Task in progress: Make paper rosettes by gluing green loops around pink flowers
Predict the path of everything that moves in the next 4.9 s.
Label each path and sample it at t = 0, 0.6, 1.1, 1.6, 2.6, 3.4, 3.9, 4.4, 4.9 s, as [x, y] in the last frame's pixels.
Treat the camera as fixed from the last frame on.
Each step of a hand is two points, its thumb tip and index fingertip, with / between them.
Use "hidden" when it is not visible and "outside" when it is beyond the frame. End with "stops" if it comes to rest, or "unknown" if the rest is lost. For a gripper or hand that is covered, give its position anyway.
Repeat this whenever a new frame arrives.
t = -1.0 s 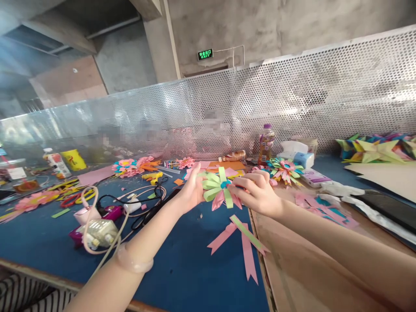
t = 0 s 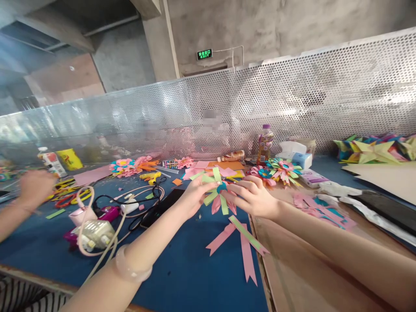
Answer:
pink paper flower with green loops: [221, 189] [221, 189] [221, 189] [221, 190] [221, 188] [211, 190] [206, 199] stops
yellow hot glue gun: [150, 178] [150, 178] [150, 178] [150, 178] [150, 178] [150, 178] [150, 178] [172, 161] [199, 142]
left hand: [221, 183]/[222, 180] [220, 184]/[216, 169] [219, 183]/[215, 167] [220, 183]/[215, 167] [219, 182]/[215, 167] [213, 180]/[214, 180] [191, 175]/[187, 179] unknown
right hand: [235, 195]/[222, 197] [221, 182]/[222, 186] [223, 183]/[223, 187] [223, 183]/[224, 188] [222, 181]/[226, 187] [221, 192]/[218, 185] [244, 206]/[245, 203] [229, 199]/[230, 199] [217, 184]/[215, 187]

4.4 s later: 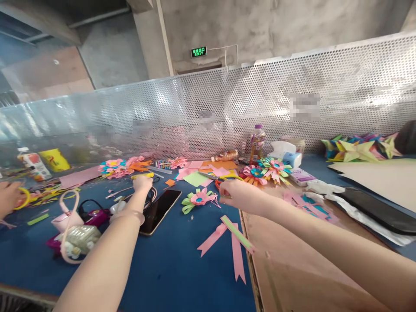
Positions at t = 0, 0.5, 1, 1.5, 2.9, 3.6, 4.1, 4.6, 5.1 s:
green paper loop: [207, 223] [207, 223] [207, 223] [208, 223] [194, 179] [189, 171] [188, 165] [191, 162] [190, 161]
yellow hot glue gun: [163, 163] [189, 144] [238, 165] [238, 168] [227, 172] [220, 179] [211, 182] [207, 188] [205, 190]
right hand: [221, 200]/[222, 200] [209, 185]/[207, 188] [220, 165]/[212, 167] [217, 173]/[212, 179] [216, 181]/[216, 185] [213, 188]/[215, 192] [209, 197]/[209, 197] [209, 196]/[213, 205] [208, 197]/[214, 208]

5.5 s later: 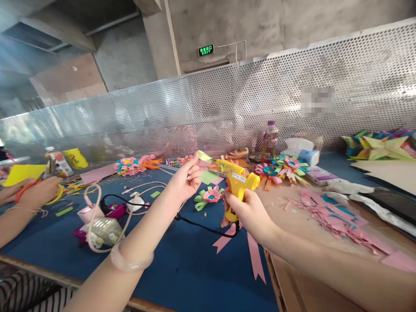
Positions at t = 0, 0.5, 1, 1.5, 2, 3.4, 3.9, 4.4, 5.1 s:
green paper loop: [204, 157] [204, 157] [205, 156] [205, 156] [205, 157] [186, 145] [176, 144] [199, 153] [223, 190]
yellow hot glue gun: [237, 179] [236, 180] [236, 181] [235, 181] [235, 181] hidden hidden [154, 175] [154, 175]
left hand: [197, 155]/[191, 166] [196, 155]/[191, 166] [198, 154]/[192, 166] [199, 153]/[191, 169] [197, 155]/[191, 167] [177, 146]/[175, 153] [169, 144]/[167, 156] [191, 151]/[186, 164] [220, 181]/[216, 186]

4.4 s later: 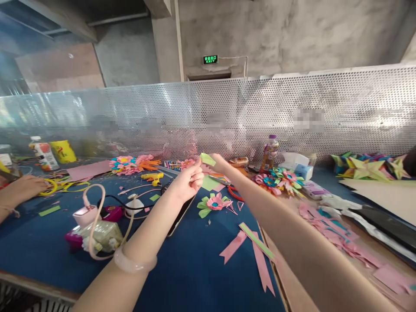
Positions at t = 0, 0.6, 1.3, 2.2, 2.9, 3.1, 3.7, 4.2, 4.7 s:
pink paper flower with green loops: [214, 205] [217, 204] [214, 204] [222, 190] [225, 193] [226, 194] [226, 193] [226, 191] [226, 188]
green paper loop: [207, 159] [231, 198] [242, 202] [238, 204] [239, 204] [238, 204] [239, 202] [239, 201] [238, 198]
left hand: [204, 158]/[197, 169] [228, 189]/[223, 194] [215, 199]/[212, 200] [222, 185]/[218, 186] [225, 188]/[223, 189] [225, 188]/[223, 189] [225, 187]/[223, 189] [224, 186]/[223, 188] [225, 183]/[221, 185]
right hand: [199, 162]/[200, 161] [234, 198]/[229, 195] [244, 201]/[248, 207] [241, 205]/[242, 212] [240, 205]/[243, 213] [240, 206]/[242, 213] [241, 204]/[242, 211] [242, 202]/[241, 205] [250, 206]/[244, 195]

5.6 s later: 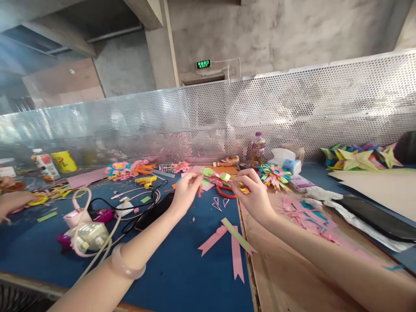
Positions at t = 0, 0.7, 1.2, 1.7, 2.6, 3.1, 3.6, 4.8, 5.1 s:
pink paper flower with green loops: [214, 177] [211, 186] [215, 190] [218, 193] [218, 194] [219, 195] stops
left hand: [203, 176]/[204, 181] [210, 184]/[209, 183] [214, 188]/[211, 179] unknown
right hand: [233, 182]/[230, 183] [234, 196]/[229, 180] [225, 192]/[226, 198] [224, 195]/[227, 201] [224, 195]/[227, 202] [224, 196]/[227, 202] [225, 199]/[224, 200] stops

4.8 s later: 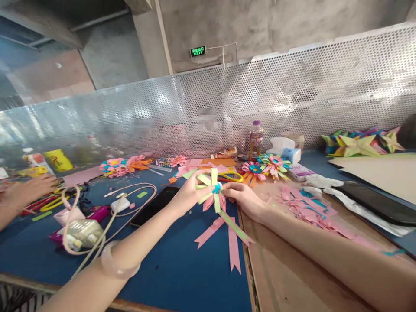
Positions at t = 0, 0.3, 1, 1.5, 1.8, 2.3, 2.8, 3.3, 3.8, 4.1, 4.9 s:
pink paper flower with green loops: [216, 189] [216, 189] [216, 190] [216, 190] [216, 190] [215, 189] [212, 182] [212, 176] [215, 184] [218, 186] [215, 184]
left hand: [215, 186]/[212, 173] [216, 186]/[212, 174] [217, 187]/[212, 174] [218, 188]/[214, 174] [217, 188]/[213, 174] [216, 185]/[213, 172] [209, 180]/[209, 173] [208, 179]/[206, 173] [209, 187]/[214, 183] [213, 190]/[218, 192] [207, 176]/[210, 176]
right hand: [221, 192]/[222, 194] [221, 192]/[221, 194] [220, 192]/[222, 195] [221, 193]/[223, 196] [221, 193]/[222, 196] [225, 186]/[222, 190] [231, 177]/[224, 185] [234, 175]/[228, 181] [235, 174]/[228, 180] [230, 179]/[228, 183] [228, 180]/[230, 177]

